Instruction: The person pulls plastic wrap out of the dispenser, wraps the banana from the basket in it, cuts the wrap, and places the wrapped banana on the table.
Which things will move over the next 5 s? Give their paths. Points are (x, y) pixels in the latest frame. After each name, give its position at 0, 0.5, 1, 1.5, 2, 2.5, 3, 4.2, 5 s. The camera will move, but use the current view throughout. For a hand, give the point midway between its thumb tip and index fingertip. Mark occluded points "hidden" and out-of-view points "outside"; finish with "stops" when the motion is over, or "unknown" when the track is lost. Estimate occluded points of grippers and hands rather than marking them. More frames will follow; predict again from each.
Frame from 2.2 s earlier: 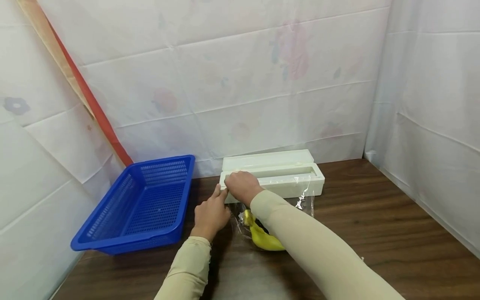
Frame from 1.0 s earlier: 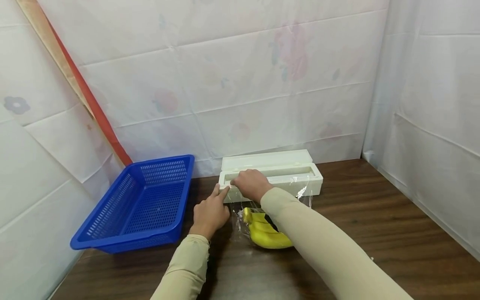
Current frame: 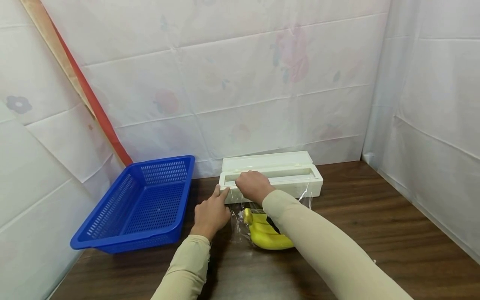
right hand: (236, 188) (239, 190) (243, 186) (246, 185) (250, 186) (250, 185) (254, 184) (260, 186) (259, 183)

